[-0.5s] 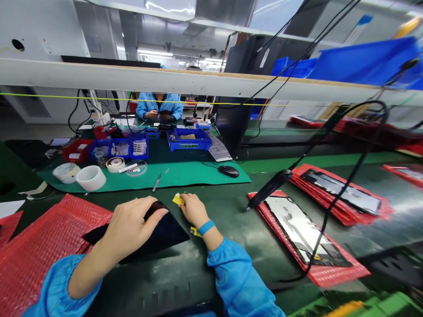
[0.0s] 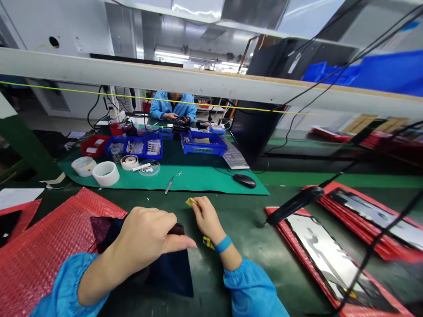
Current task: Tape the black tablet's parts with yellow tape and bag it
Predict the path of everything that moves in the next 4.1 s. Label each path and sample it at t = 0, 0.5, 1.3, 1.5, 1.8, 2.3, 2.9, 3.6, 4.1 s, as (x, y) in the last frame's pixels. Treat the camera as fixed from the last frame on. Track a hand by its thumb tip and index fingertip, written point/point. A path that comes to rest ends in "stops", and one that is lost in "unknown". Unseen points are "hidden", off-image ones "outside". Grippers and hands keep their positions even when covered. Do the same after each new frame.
black tablet: (157, 260) (119, 247) (117, 252) (121, 253) (126, 256) (124, 256) (127, 258) (123, 256) (125, 253)
small gray piece with yellow tape: (191, 203) (163, 201) (159, 218) (151, 218) (149, 230) (153, 226) (155, 229) (157, 215) (162, 216)
left hand: (196, 243)/(167, 237) (177, 227)/(155, 235) (176, 235)/(155, 240) (182, 243)/(153, 242) (192, 272)/(157, 249) (193, 264)/(157, 248) (192, 264)/(156, 247) (187, 256)/(151, 246) (188, 257)/(154, 244)
right hand: (189, 203)/(190, 202) (187, 204)/(185, 211) (189, 226)/(186, 207) (183, 222)/(179, 216) (174, 225)/(173, 237) (171, 220)/(174, 235) (170, 226)/(170, 236) (180, 212)/(176, 218) (179, 215)/(180, 230)

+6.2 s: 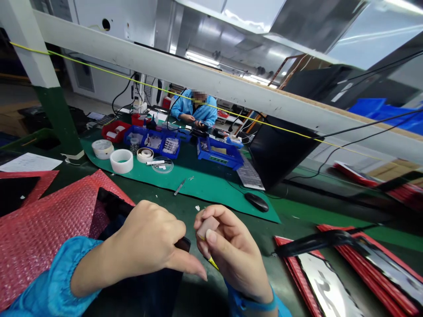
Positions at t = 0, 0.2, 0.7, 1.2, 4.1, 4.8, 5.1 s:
black tablet: (137, 254) (137, 254) (138, 255) (137, 255) (147, 260) (144, 259) (141, 259)
small gray piece with yellow tape: (208, 227) (201, 236) (197, 241) (195, 238) (276, 315) (200, 237) (191, 239)
left hand: (210, 278)/(166, 244) (212, 281)/(166, 247) (214, 288)/(169, 250) (217, 283)/(170, 248) (214, 277)/(167, 246) (209, 275)/(165, 245) (211, 278)/(167, 246)
right hand: (209, 230)/(204, 220) (202, 235)/(193, 227) (196, 242)/(191, 239) (193, 237)/(192, 235) outside (205, 238)/(197, 229) (197, 237)/(185, 237)

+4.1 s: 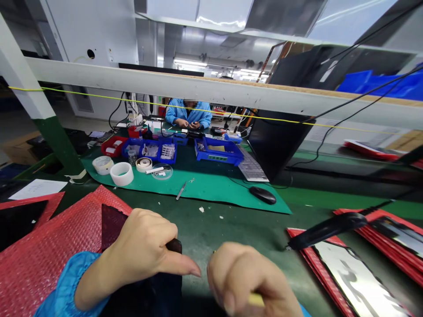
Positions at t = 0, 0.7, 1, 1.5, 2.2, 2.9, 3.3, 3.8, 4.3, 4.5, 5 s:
black tablet: (142, 264) (141, 264) (138, 264) (137, 266) (139, 267) (135, 270) (135, 269) (141, 273) (137, 268) (138, 266) (132, 264)
small gray piece with yellow tape: (255, 300) (190, 235) (183, 239) (182, 245) (182, 248) (179, 242) (179, 237) (185, 258) (183, 244) (183, 243) (179, 253)
left hand: (204, 273)/(164, 250) (203, 272)/(163, 249) (205, 275)/(164, 250) (201, 279)/(165, 250) (203, 290)/(166, 254) (209, 287)/(166, 257) (208, 287)/(171, 255) (201, 310)/(161, 262) (199, 298)/(172, 262) (198, 295)/(172, 260) (200, 297)/(160, 257)
right hand: outside/(218, 314) (196, 236)/(186, 228) (189, 236)/(177, 237) (188, 243)/(179, 247) (182, 245)/(185, 245) (182, 238)/(187, 239) (181, 230)/(186, 233) (183, 261)/(187, 248) (187, 238)/(187, 232) (187, 238)/(187, 232) (180, 253)/(187, 249)

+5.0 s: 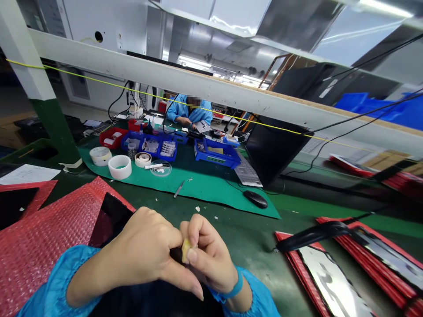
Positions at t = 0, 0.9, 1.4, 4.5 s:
black tablet: (135, 260) (139, 257) (155, 283) (189, 208)
small gray piece with yellow tape: (186, 251) (185, 238) hidden (224, 213)
left hand: (204, 294)/(164, 253) (207, 291)/(167, 251) (187, 226)/(155, 247) unknown
right hand: (189, 252)/(194, 247) (195, 236)/(192, 230) (217, 199)/(213, 199) (186, 228)/(183, 218)

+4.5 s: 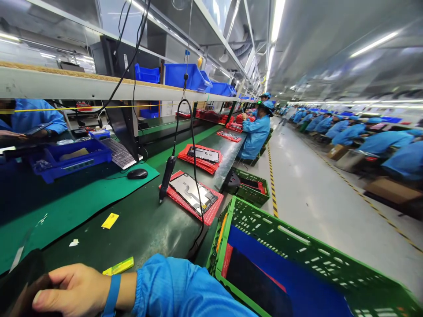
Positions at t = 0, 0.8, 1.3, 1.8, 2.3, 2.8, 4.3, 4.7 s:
black tablet: (20, 286) (18, 303) outside outside outside outside outside outside
right hand: outside/(26, 303) (8, 298)/(28, 279) outside (1, 299)/outside outside outside outside outside

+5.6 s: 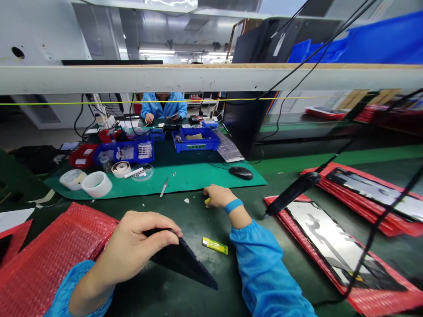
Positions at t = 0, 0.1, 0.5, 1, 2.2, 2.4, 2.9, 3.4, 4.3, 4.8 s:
black tablet: (173, 256) (174, 254) (169, 247) (165, 245) (159, 245) (143, 251) (140, 252) (138, 254) (148, 248) (144, 249)
small gray piece with yellow tape: (208, 202) (208, 203) (205, 192) (208, 220) (189, 225) (189, 224) (188, 223) (185, 235) (202, 215) (189, 231)
left hand: (176, 232)/(181, 237) (175, 230)/(184, 235) (174, 223)/(183, 227) (173, 226)/(183, 228) (172, 230)/(186, 228) (173, 235)/(186, 235) (174, 236)/(187, 237) (177, 242)/(187, 247) (175, 233)/(182, 236) (174, 232)/(180, 235)
right hand: (205, 200)/(206, 194) (205, 202)/(206, 196) (201, 193)/(203, 194) (192, 223)/(206, 222) (190, 227)/(182, 226) (190, 225)/(184, 225) (189, 219)/(187, 231) (189, 232)/(181, 237) (202, 213)/(199, 222) (205, 235)/(185, 239)

